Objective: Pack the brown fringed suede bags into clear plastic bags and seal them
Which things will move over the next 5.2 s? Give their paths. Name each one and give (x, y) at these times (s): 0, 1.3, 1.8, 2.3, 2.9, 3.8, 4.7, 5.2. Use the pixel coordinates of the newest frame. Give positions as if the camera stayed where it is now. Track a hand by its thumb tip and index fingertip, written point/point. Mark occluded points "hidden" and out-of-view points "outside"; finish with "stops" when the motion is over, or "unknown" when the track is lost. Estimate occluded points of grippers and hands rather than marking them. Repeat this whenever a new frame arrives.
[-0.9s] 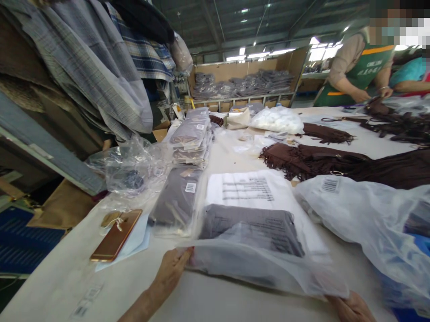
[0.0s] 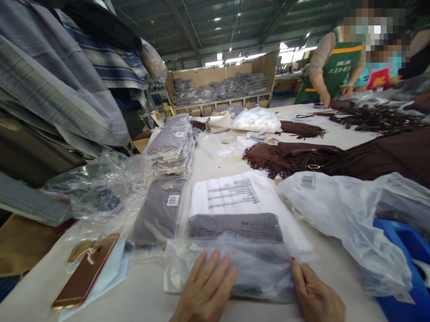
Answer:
clear plastic bag with folded suede bag inside: (234, 253) (231, 245) (231, 248) (231, 251) (233, 249) (232, 251) (232, 247) (232, 250)
strip of clear tape: hidden outside outside (295, 267) (268, 221) hidden hidden hidden
left hand: (216, 282)/(226, 265) (235, 263)/(244, 244) (234, 261)/(242, 243) (239, 269)/(243, 242) (238, 269)/(242, 240) (197, 254)/(202, 236) (192, 255)/(202, 246) (195, 252)/(202, 238)
right hand: (292, 267)/(293, 279) outside outside (300, 283)/(304, 293) (269, 227)/(272, 222) (257, 281)/(257, 255) unknown

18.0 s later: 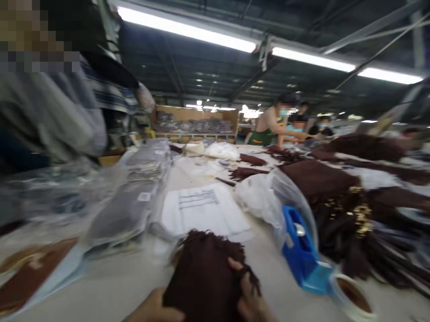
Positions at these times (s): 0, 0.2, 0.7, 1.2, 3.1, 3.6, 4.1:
brown fringed suede bag: (205, 282) (186, 285) (194, 251) (219, 262) hidden (185, 303) (199, 310)
right hand: (259, 265)/(254, 275) (235, 262)/(228, 267) (192, 308)/(197, 257) (253, 267)/(232, 255) unknown

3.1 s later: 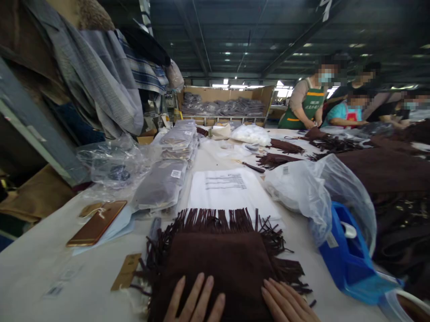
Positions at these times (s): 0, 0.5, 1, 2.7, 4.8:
brown fringed suede bag: hidden (219, 270) (231, 280) (241, 268) (229, 262)

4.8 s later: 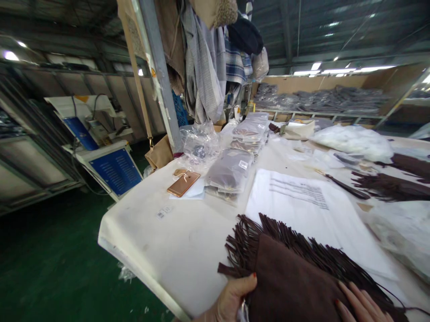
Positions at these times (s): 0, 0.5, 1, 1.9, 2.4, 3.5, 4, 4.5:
brown fringed suede bag: (306, 286) (306, 291) (318, 296) (322, 314) (293, 300) (290, 240) (299, 285) (295, 306)
left hand: (257, 275)/(278, 285) (266, 246)/(271, 236) outside/(317, 271) (264, 258)/(266, 252) (243, 232)/(239, 246) (287, 232)/(293, 247) (284, 310)/(312, 302) outside

